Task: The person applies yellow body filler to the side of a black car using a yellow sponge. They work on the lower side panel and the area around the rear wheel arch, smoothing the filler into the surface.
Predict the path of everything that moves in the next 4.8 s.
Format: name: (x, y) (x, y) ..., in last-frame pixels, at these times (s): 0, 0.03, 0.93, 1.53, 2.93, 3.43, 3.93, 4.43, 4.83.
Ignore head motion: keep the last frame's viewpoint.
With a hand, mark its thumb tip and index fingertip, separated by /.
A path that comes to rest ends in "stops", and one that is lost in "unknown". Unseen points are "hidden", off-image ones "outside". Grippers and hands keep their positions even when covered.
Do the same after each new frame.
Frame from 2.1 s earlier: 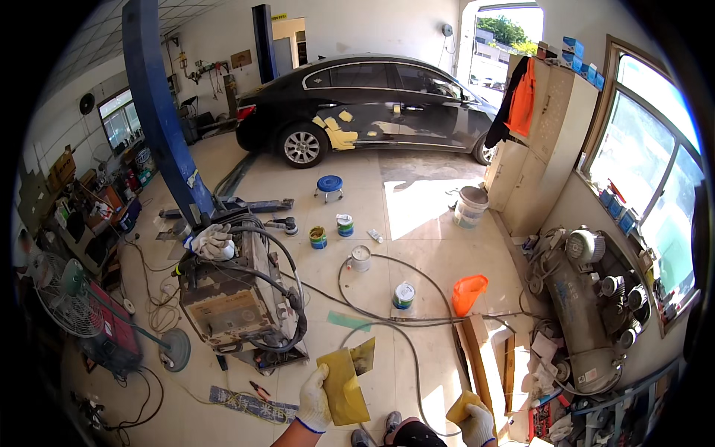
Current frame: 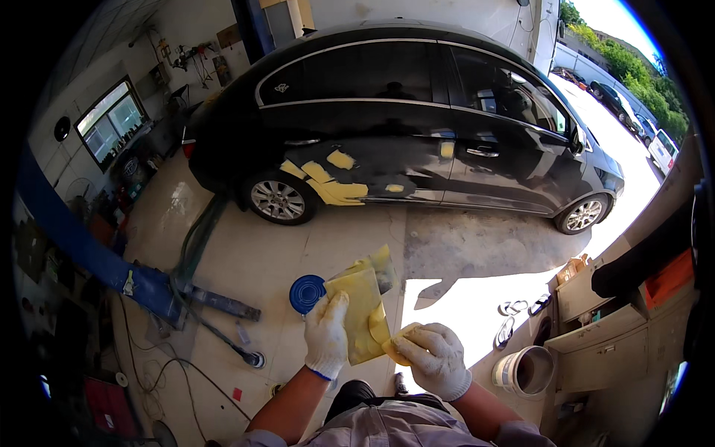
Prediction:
yellow filler mixing board: (360, 313) (363, 302) (346, 121) (363, 94) (380, 94) stops
stained grey-yellow scraper blade: (381, 268) (383, 258) (359, 107) (374, 94) (385, 100) stops
yellow sponge spreader: (400, 344) (402, 329) (424, 182) (443, 179) (448, 168) (446, 170) (447, 160) (448, 171) (449, 162)
left hand: (344, 295)/(354, 286) (349, 286)/(358, 277) (335, 106)/(344, 108) (362, 82)/(369, 91) (384, 87)/(388, 98) stops
right hand: (411, 352)/(402, 341) (410, 340)/(401, 328) (425, 181)/(427, 179) (445, 177)/(449, 178) (448, 166)/(450, 167) (448, 170)/(450, 171) (448, 159)/(451, 159) (449, 170)/(451, 171) (451, 160)/(453, 162)

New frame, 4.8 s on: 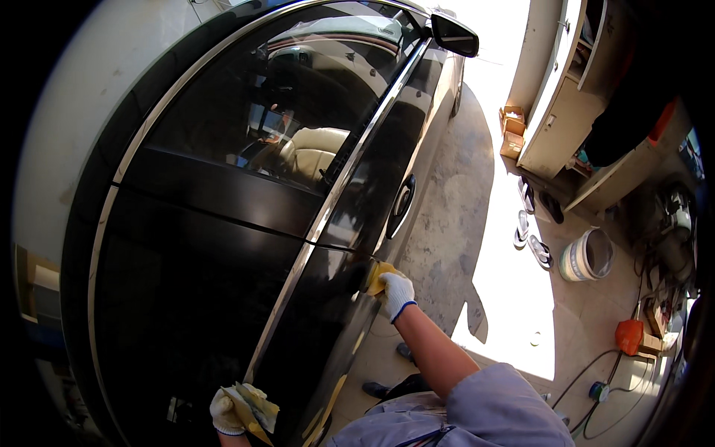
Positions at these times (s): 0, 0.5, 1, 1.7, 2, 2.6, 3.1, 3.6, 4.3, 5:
yellow filler mixing board: (248, 415) (249, 415) (248, 415) (249, 417) (252, 420) (318, 438) (344, 431) (372, 400) (362, 426) (363, 421)
stained grey-yellow scraper blade: (265, 407) (265, 406) (265, 407) (264, 405) (262, 403) (329, 416) (346, 404) (376, 385) (364, 413) (367, 410)
yellow sponge spreader: (381, 277) (389, 287) (386, 283) (395, 289) (427, 322) outside (423, 418) (391, 358) (377, 333) (361, 331)
left hand: (225, 398)/(252, 394) (227, 399)/(251, 393) (227, 399)/(251, 394) (228, 400)/(251, 393) (227, 406)/(246, 391) (303, 435)/(308, 426) (328, 438)/(325, 423) (366, 402)/(367, 396) (356, 427)/(357, 420) (360, 424)/(360, 417)
right hand: (382, 275)/(381, 267) (391, 285)/(389, 277) (386, 280)/(385, 272) (400, 288)/(395, 278) (430, 322)/(427, 310) outside (427, 425)/(419, 415) (395, 359)/(392, 350) (377, 336)/(375, 327) (363, 338)/(361, 332)

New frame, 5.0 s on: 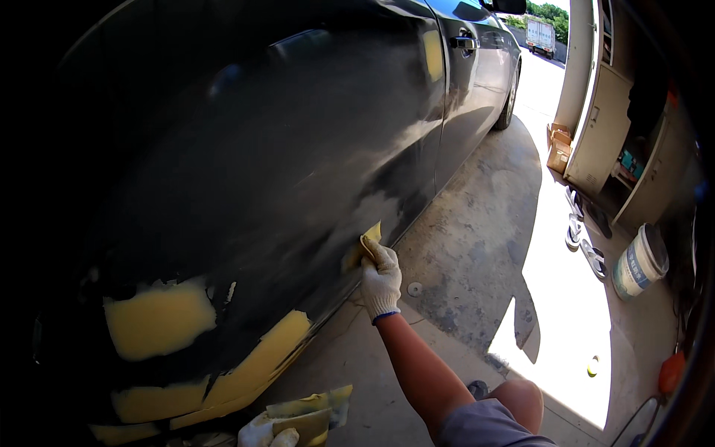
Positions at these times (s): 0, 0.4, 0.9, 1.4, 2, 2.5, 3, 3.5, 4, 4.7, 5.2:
yellow filler mixing board: (304, 429) (319, 420) (307, 425) (310, 425) (309, 431) (324, 436) outside outside outside outside outside
stained grey-yellow scraper blade: (325, 402) (339, 395) (322, 408) (324, 406) (322, 408) (327, 415) (329, 437) outside outside outside outside
yellow sponge spreader: (370, 239) (384, 243) (386, 229) (340, 277) (396, 224) (356, 262) (355, 306) (362, 366) (342, 385) (288, 405) (234, 426)
left hand: (292, 431)/(300, 416) (310, 424)/(315, 410) (296, 434)/(303, 421) (300, 433)/(309, 422) (328, 444)/(317, 422) (314, 444)/(317, 433) outside/(310, 446) outside outside outside outside
right hand: (368, 258)/(368, 241) (386, 248)/(387, 234) (387, 238)/(386, 223) (345, 287)/(342, 270) (395, 230)/(396, 216) (358, 271)/(356, 253) (361, 307)/(356, 290) (366, 368)/(369, 352) (347, 390)/(353, 372) (294, 409)/(292, 389) (243, 435)/(228, 408)

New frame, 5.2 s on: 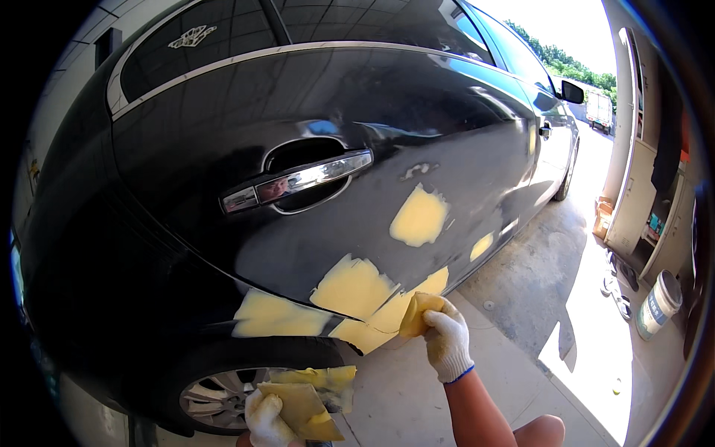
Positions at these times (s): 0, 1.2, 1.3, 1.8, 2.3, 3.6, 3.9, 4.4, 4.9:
yellow filler mixing board: (304, 411) (315, 430) (307, 431) (319, 424) (350, 396) (332, 390) (357, 384) (369, 393) (366, 398)
stained grey-yellow scraper blade: (331, 383) outside outside (358, 427) (390, 396) (362, 384) (388, 373) (402, 376) (401, 386)
yellow sponge spreader: (420, 313) hidden hidden (588, 444) (553, 273) (504, 284) (422, 356) (426, 346) (426, 326)
black car rear door: (385, 151) (580, 198) (578, 212) (556, 241) stops
left hand: (276, 401)/(293, 384) (308, 421)/(322, 416) (294, 423)/(310, 415) (300, 413)/(318, 404) (341, 384)/(351, 383) (320, 378)/(324, 385) (343, 371)/(350, 370) (355, 372)/(366, 374) (351, 377)/(361, 380)
right hand: (430, 316)/(420, 298) (666, 337)/(645, 337) (679, 331)/(664, 335) (609, 424)/(598, 429) (565, 264)/(551, 263) (502, 293)/(493, 289) (430, 356)/(425, 352) (433, 347)/(429, 340) (426, 326)/(430, 321)

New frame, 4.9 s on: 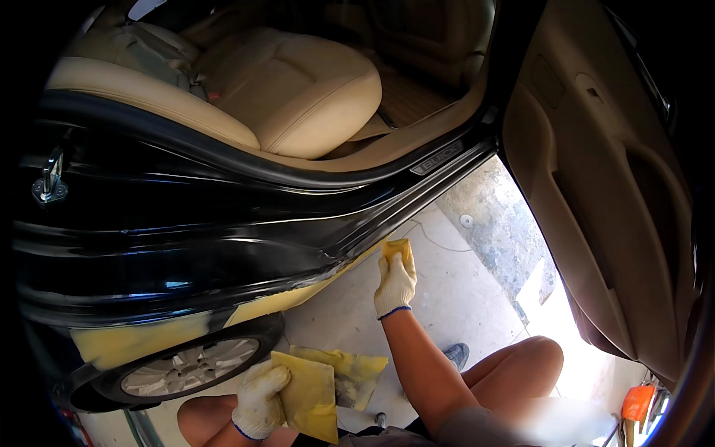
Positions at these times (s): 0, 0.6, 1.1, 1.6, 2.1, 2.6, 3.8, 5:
yellow filler mixing board: (306, 396) (302, 396) (308, 396) (312, 403) (304, 401) (299, 402) (351, 381) (338, 385)
stained grey-yellow scraper blade: (354, 375) (351, 377) (360, 379) (364, 387) (352, 382) (347, 384) (372, 329) (407, 350)
yellow sponge spreader: (397, 253) (390, 268) (386, 250) (400, 260) (392, 262) (394, 262) (327, 341) (331, 331)
left hand: (281, 372)/(301, 361) (276, 375)/(299, 363) (284, 372)/(305, 363) (285, 380)/(308, 370) (279, 378)/(299, 367) (273, 381)/(297, 367) (339, 361)/(349, 350) (322, 363)/(335, 348)
right hand: (397, 253)/(402, 244) (394, 272)/(393, 260) (401, 247)/(384, 239) (412, 255)/(399, 248) (402, 264)/(398, 255) (408, 264)/(404, 258) (399, 345)/(388, 337) (423, 348)/(413, 340)

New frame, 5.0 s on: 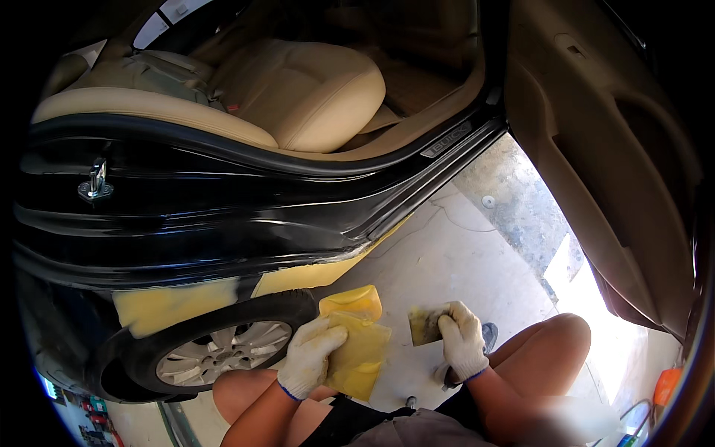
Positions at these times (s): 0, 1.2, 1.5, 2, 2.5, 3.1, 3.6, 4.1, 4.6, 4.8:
yellow filler mixing board: (357, 355) (341, 364) (343, 365) (347, 365) (347, 368) (350, 367) stops
stained grey-yellow scraper blade: (429, 325) (421, 237) (411, 244) (395, 258) (411, 244) (405, 251) (399, 258) (392, 263) (386, 270) (377, 278)
yellow sponge spreader: (351, 303) (342, 323) (343, 324) (346, 325) (346, 327) (349, 327) (351, 326) stops
left hand: (342, 333)/(356, 320) (326, 348)/(340, 344) (329, 351)/(347, 348) (332, 352)/(351, 349) (333, 354)/(350, 352) (335, 355)/(352, 351) (338, 354)/(356, 351) stops
right hand: (444, 323)/(435, 315) (427, 221)/(434, 223) (415, 226)/(422, 228) (399, 242)/(405, 241) (416, 228)/(423, 230) (410, 233)/(417, 235) (402, 240)/(408, 241) (397, 245)/(403, 246) (390, 251)/(395, 254) (382, 258)/(385, 262)

